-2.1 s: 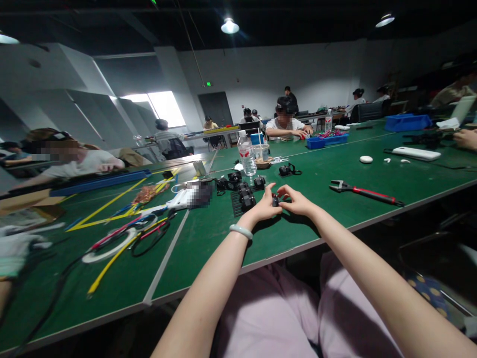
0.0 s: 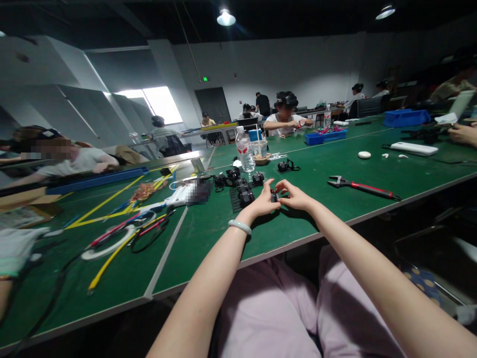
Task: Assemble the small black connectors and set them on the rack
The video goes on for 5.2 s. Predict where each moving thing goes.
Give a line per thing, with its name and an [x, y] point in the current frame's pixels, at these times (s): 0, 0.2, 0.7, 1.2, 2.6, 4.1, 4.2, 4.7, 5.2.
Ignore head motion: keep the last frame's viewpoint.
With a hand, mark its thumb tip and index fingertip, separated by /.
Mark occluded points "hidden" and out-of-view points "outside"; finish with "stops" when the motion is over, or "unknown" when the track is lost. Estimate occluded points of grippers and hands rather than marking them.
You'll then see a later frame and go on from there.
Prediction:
left hand: [280, 206]/[276, 180] [279, 206]/[276, 180] [279, 206]/[274, 179] [279, 206]/[274, 179] [280, 206]/[276, 180] [277, 205]/[272, 181] [278, 205]/[273, 182] [276, 206]/[271, 186] [273, 206]/[267, 186]
right hand: [280, 201]/[276, 190] [279, 200]/[276, 190] [278, 199]/[277, 191] [278, 198]/[277, 192] [281, 202]/[277, 191] [279, 201]/[271, 190] [280, 201]/[270, 191] [274, 203]/[266, 193] [274, 204]/[265, 191]

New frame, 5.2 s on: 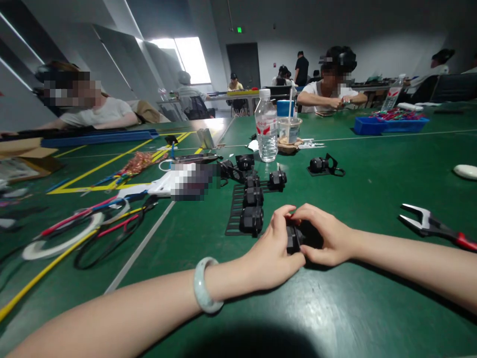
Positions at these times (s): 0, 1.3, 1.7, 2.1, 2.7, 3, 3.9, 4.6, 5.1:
right hand: [305, 251]/[293, 226] [303, 253]/[296, 234] [301, 251]/[296, 233] [309, 252]/[300, 232] [305, 252]/[300, 236] [304, 250]/[300, 233] stops

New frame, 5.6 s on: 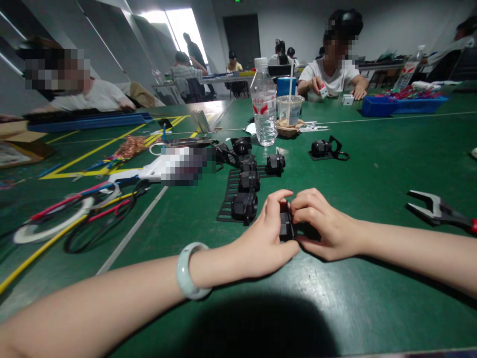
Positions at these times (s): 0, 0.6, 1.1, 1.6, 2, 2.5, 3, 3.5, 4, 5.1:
right hand: [303, 238]/[296, 228] [301, 240]/[293, 226] [299, 239]/[293, 219] [300, 240]/[293, 218] [302, 238]/[296, 228] [301, 239]/[293, 227] [301, 240]/[293, 220] stops

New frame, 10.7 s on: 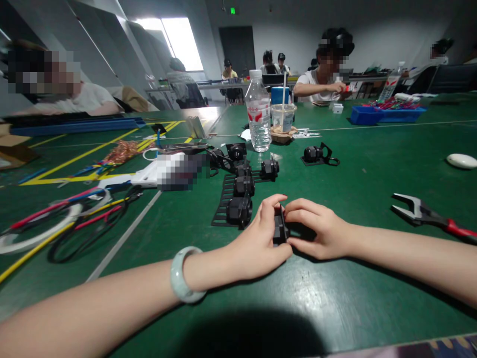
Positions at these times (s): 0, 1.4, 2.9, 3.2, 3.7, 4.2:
small black connector with bracket: [279, 226] [280, 231] [280, 216] [281, 216] [281, 212] [286, 220]
left hand: [285, 246]/[288, 200] [287, 250]/[288, 205] [237, 211]/[232, 178] [240, 213]/[235, 183] [240, 203]/[233, 178] [241, 202]/[225, 170]
right hand: [293, 245]/[284, 228] [288, 250]/[290, 225] [293, 223]/[293, 207] [293, 223]/[293, 207] [295, 219]/[294, 205] [302, 226]/[298, 209]

